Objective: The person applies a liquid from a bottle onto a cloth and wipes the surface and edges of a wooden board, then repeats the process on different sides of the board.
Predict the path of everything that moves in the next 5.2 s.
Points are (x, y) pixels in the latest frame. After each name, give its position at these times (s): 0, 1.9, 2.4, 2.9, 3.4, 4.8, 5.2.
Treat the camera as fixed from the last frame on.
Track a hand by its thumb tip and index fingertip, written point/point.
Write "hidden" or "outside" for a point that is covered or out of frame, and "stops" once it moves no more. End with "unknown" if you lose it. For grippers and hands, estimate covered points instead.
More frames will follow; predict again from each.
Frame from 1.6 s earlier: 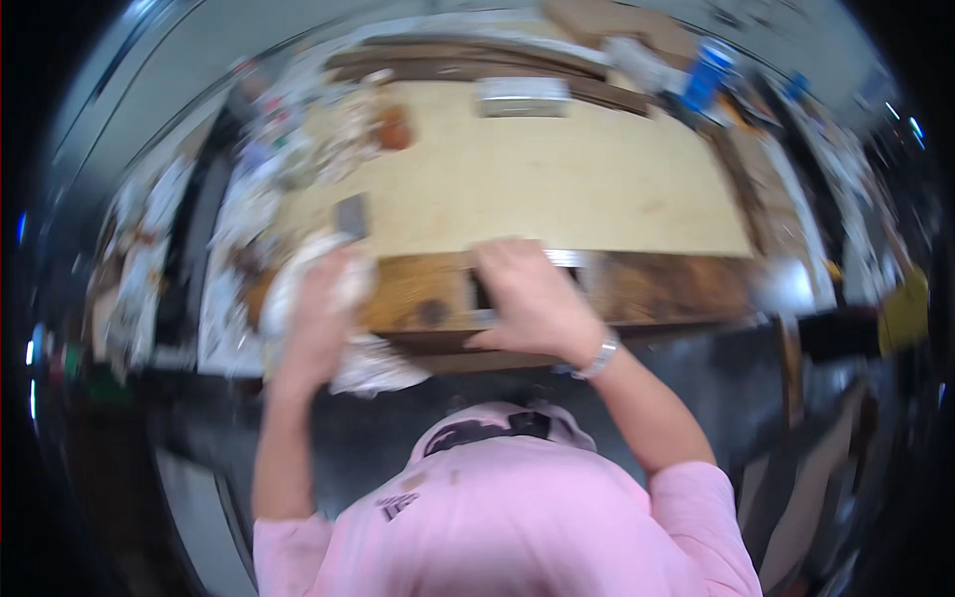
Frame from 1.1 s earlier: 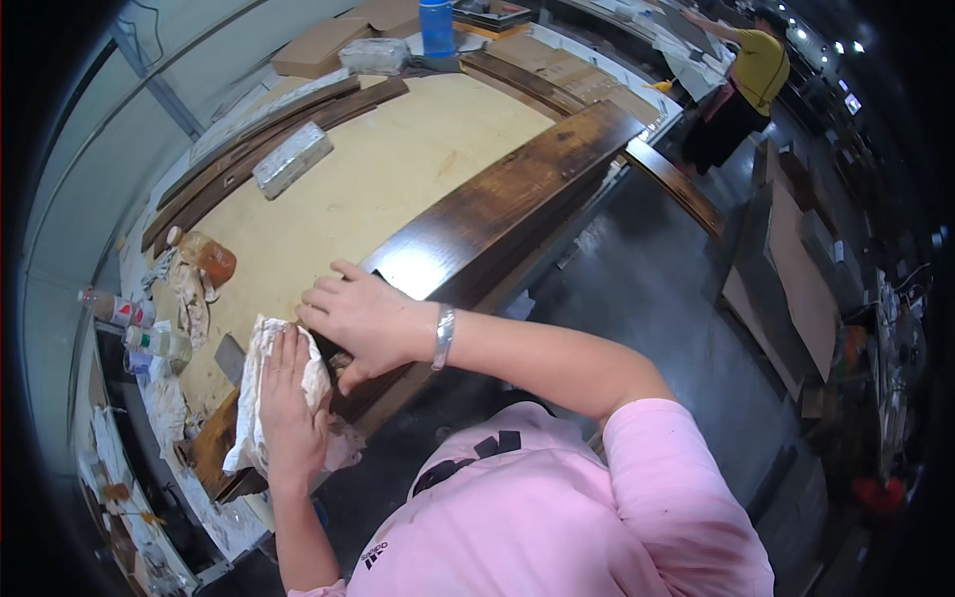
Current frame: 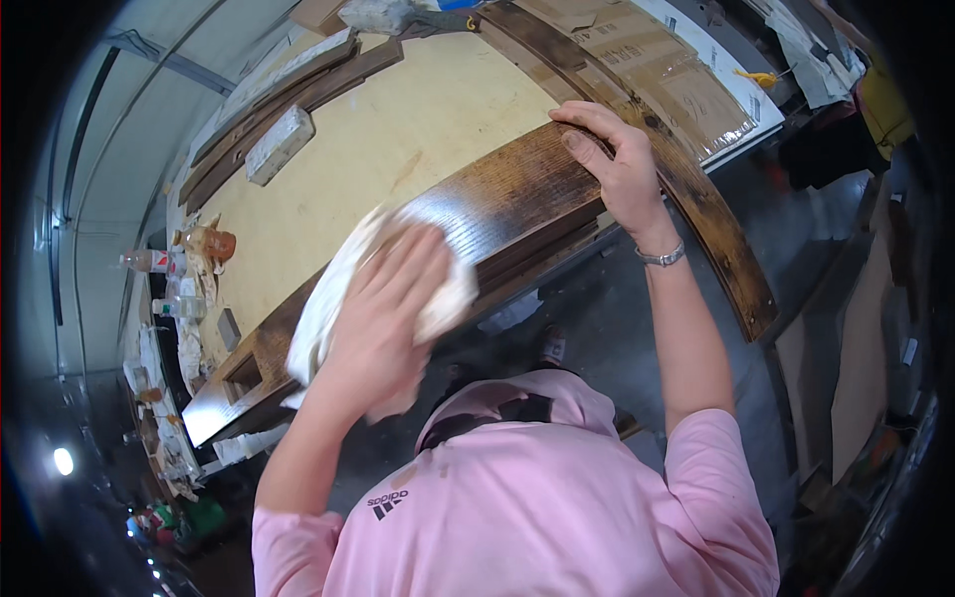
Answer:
stained white cloth: (380, 296) (275, 382) (243, 436) (232, 447) (218, 443) (256, 318) (378, 277)
dark slotted wooden board: (266, 361) (266, 361) (266, 361) (274, 352) (303, 319) stops
left hand: (421, 329)/(448, 248) (319, 341)/(294, 296) (209, 403)/(211, 388) (205, 426)/(191, 406) (238, 435)/(217, 416) (258, 349)/(252, 313) (386, 315)/(432, 270)
right hand: (566, 137)/(558, 120) (621, 113)/(585, 103) (616, 112)/(590, 98) (612, 124)/(607, 85) (349, 354)/(286, 294) (329, 395)/(298, 357) (305, 389)/(293, 367)

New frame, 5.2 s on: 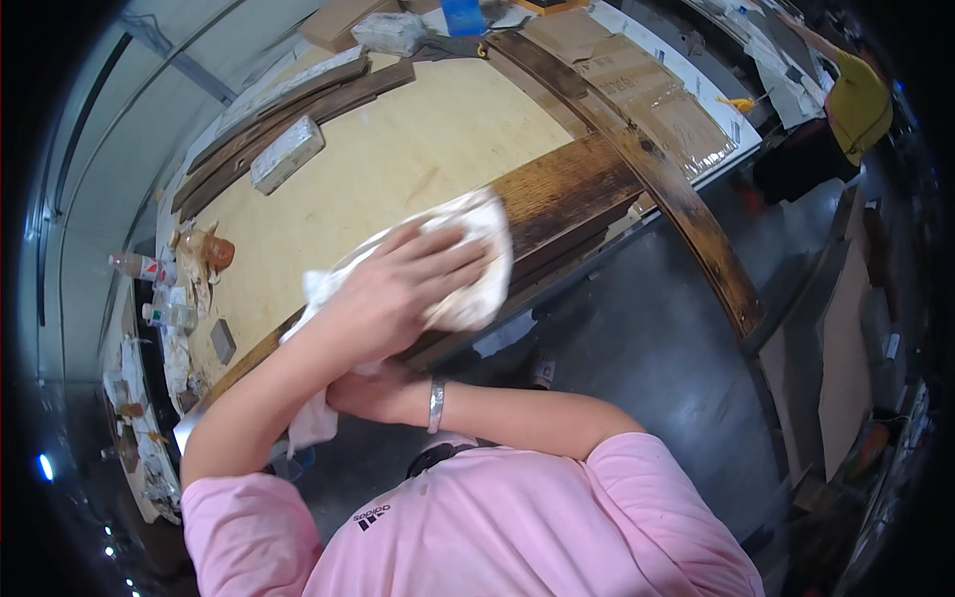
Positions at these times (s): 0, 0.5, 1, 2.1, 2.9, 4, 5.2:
stained white cloth: (425, 269) (390, 299) (441, 267) (472, 210) (261, 373) (220, 468) (264, 373)
dark slotted wooden board: (306, 331) (306, 331) (306, 331) (306, 331) (306, 331) (320, 356) (605, 110)
left hand: (429, 307)/(480, 263) (407, 338)/(444, 301) (492, 293)/(533, 258) (553, 254)/(542, 166) (303, 388)/(292, 353) (181, 472)/(184, 467) (261, 348)/(257, 350)
right hand: (325, 390)/(312, 367) (324, 384)/(311, 367) (329, 389)/(320, 387) (330, 394)/(315, 376) (370, 366)/(321, 328) (331, 335)/(327, 321) (641, 135)/(652, 139)

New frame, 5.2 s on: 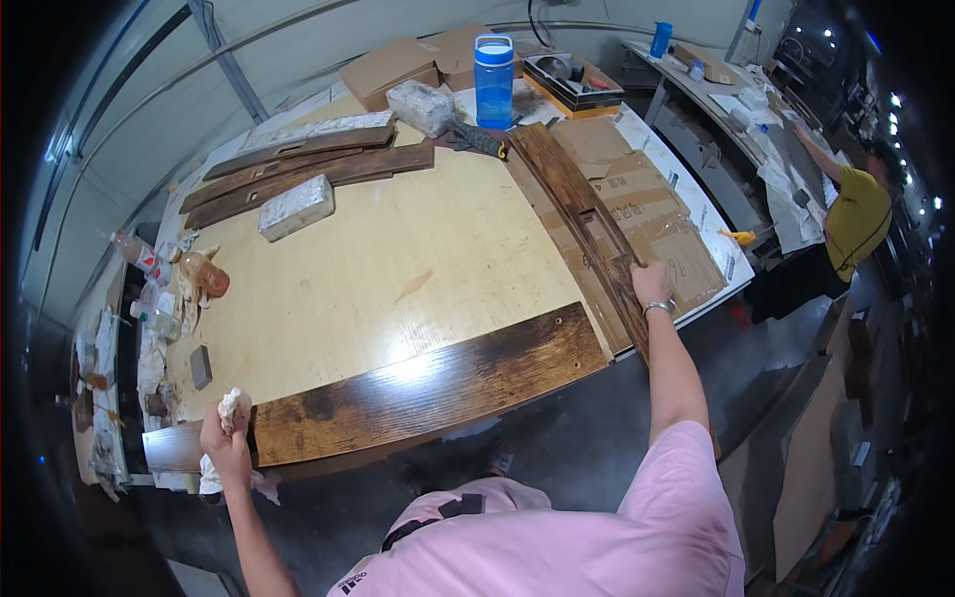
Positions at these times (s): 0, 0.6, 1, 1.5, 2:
stained white cloth: (234, 433) (219, 445) (192, 512) (201, 483) (149, 490)
dark slotted wooden board: (597, 239) (542, 202) stops
left hand: (235, 411)/(231, 410) (218, 422)/(195, 397) (162, 489)/(166, 487) (189, 436)/(184, 425) (147, 474)/(146, 463)
right hand: (628, 265)/(638, 267) (686, 274)/(685, 273) (723, 384)/(718, 389) (420, 267)/(429, 248) (140, 466)/(136, 451)

